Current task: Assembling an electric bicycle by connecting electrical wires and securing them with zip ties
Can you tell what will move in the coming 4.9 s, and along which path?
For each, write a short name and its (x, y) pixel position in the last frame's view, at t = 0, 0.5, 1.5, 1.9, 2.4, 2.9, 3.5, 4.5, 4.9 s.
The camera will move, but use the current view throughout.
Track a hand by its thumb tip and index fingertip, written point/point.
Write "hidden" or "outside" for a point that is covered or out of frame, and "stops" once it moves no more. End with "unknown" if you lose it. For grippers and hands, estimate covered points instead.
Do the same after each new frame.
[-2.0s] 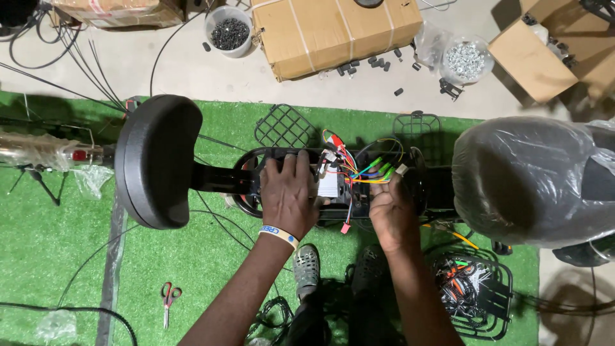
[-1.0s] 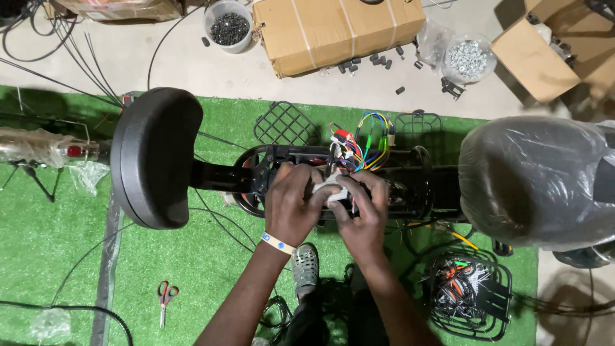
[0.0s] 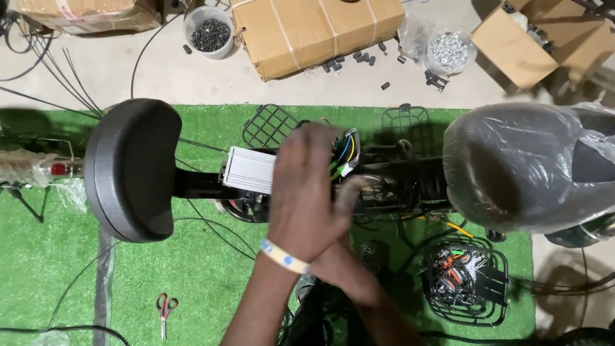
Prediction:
silver controller box with colored wires: (252, 170) (250, 169) (250, 168) (247, 168) (250, 170) (252, 169) (259, 176) stops
left hand: (345, 180)/(334, 132) (298, 153)/(295, 118) (331, 173)/(320, 145) (304, 164)/(301, 141) (310, 143)/(307, 156) (318, 160)/(318, 158) (327, 186)/(323, 184) (340, 179)/(332, 175) (332, 181)/(330, 174)
right hand: (291, 239)/(291, 210) (371, 188)/(370, 181) (342, 183)/(343, 160) (338, 176)/(342, 170) (364, 178)/(358, 183) (365, 170)/(351, 167) (371, 176)/(371, 164) (365, 187)/(363, 176) (367, 188)/(365, 160)

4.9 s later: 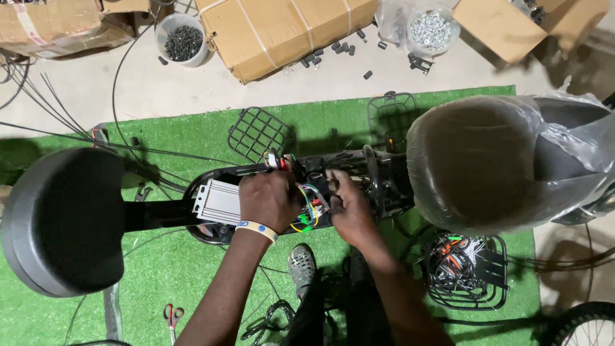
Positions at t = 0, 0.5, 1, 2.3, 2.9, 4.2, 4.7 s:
silver controller box with colored wires: (222, 203) (226, 206) (228, 206) (231, 208) (244, 215) (252, 217) (256, 216)
thin black cable with red connector: hidden hidden hidden (334, 186) (340, 211) (337, 229) (347, 234)
left hand: (293, 197)/(291, 190) (294, 199)/(294, 191) (297, 196)/(293, 193) (296, 226)/(292, 199) (317, 214)/(314, 196) (336, 208)/(331, 207) (336, 206)/(334, 207)
right hand: (331, 200)/(326, 172) (333, 202)/(330, 181) (334, 202)/(330, 174) (336, 194)/(329, 183) (339, 211)/(343, 209) (355, 215)/(353, 207) (377, 236)/(375, 230)

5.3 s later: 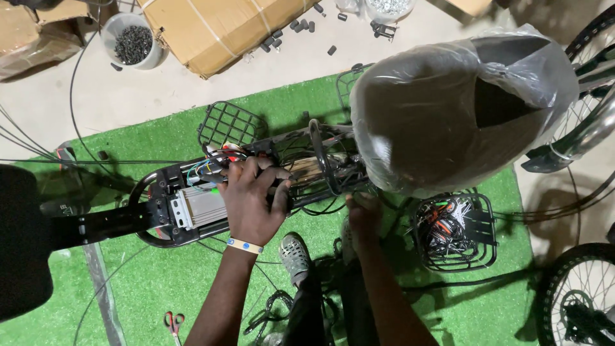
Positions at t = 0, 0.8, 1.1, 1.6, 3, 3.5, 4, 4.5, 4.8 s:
thin black cable with red connector: (325, 212) (328, 215) (337, 213) (335, 209) (333, 192) (326, 211) (327, 212) (332, 211) (335, 206)
left hand: (286, 184)/(285, 180) (292, 185)/(294, 182) (293, 185)/(291, 180) (354, 232)/(349, 228) (335, 190)/(327, 168) (275, 183)/(264, 158) (281, 175)/(281, 161) (297, 161)/(295, 161) (319, 176)/(314, 176)
right hand: (349, 198)/(351, 204) (372, 199)/(368, 197) (406, 189)/(401, 187) (400, 176)/(404, 180) (331, 169)/(332, 160) (331, 167)/(327, 161) (332, 164)/(331, 153) (337, 163)/(337, 148) (327, 167)/(327, 160)

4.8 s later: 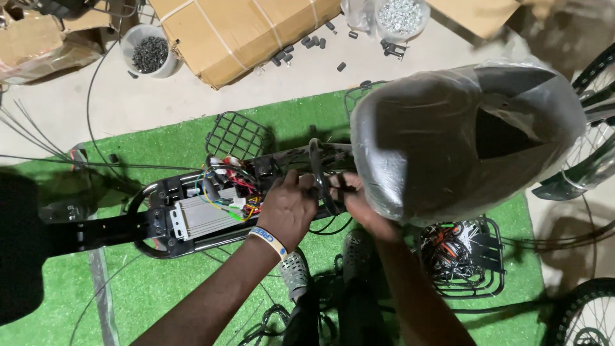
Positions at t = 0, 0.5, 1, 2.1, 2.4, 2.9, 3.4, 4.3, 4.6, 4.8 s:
left hand: (315, 202)/(310, 202) (282, 204)/(277, 191) (253, 215)/(237, 203) (255, 216)/(245, 201) (245, 220)/(245, 208) (214, 217)/(214, 216) (240, 205)/(230, 204) (203, 198)/(198, 192) (195, 205)/(193, 193) (201, 220)/(203, 212)
right hand: (325, 191)/(326, 185) (326, 198)/(321, 187) (333, 196)/(328, 187) (332, 190)/(329, 186) (332, 190)/(329, 185) (334, 192)/(331, 184) (333, 190)/(337, 184) (335, 191)/(341, 189) (337, 187)/(341, 193) (342, 188)/(344, 192)

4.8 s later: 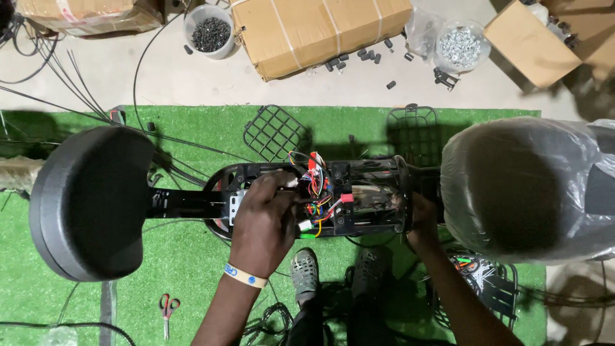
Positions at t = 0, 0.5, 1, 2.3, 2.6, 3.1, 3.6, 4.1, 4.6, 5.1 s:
left hand: (292, 208)/(298, 202) (319, 213)/(314, 197) (328, 196)/(324, 185) (367, 204)/(339, 189) (368, 206)/(338, 184) (360, 205)/(340, 188) stops
right hand: (395, 202)/(395, 206) (402, 211)/(403, 193) (401, 202)/(402, 191) (467, 274)/(474, 276) (551, 287)/(544, 284) (521, 277)/(499, 269) (438, 218)/(438, 210) (438, 202)/(448, 183) (427, 202)/(398, 197) (413, 221)/(414, 215)

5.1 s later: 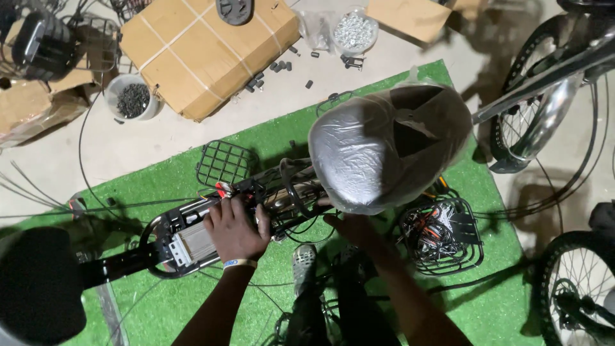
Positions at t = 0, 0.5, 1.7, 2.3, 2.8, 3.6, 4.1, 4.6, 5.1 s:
white zip tie: hidden hidden hidden hidden hidden hidden (416, 227) (394, 233) hidden
left hand: (260, 210)/(241, 204) (261, 215)/(241, 210) (261, 214)/(243, 214) (308, 237)/(307, 228) (359, 245)/(349, 224) (403, 236)/(400, 233) (387, 235)/(385, 232) (390, 222)/(392, 224) (348, 235)/(349, 233)
right hand: (303, 206)/(316, 199) (321, 225)/(317, 203) (319, 225)/(319, 203) (320, 225)/(319, 205) (347, 217)/(353, 202) (411, 230)/(413, 239) (416, 225)/(417, 226) (411, 242)/(408, 242) (355, 241)/(352, 236)

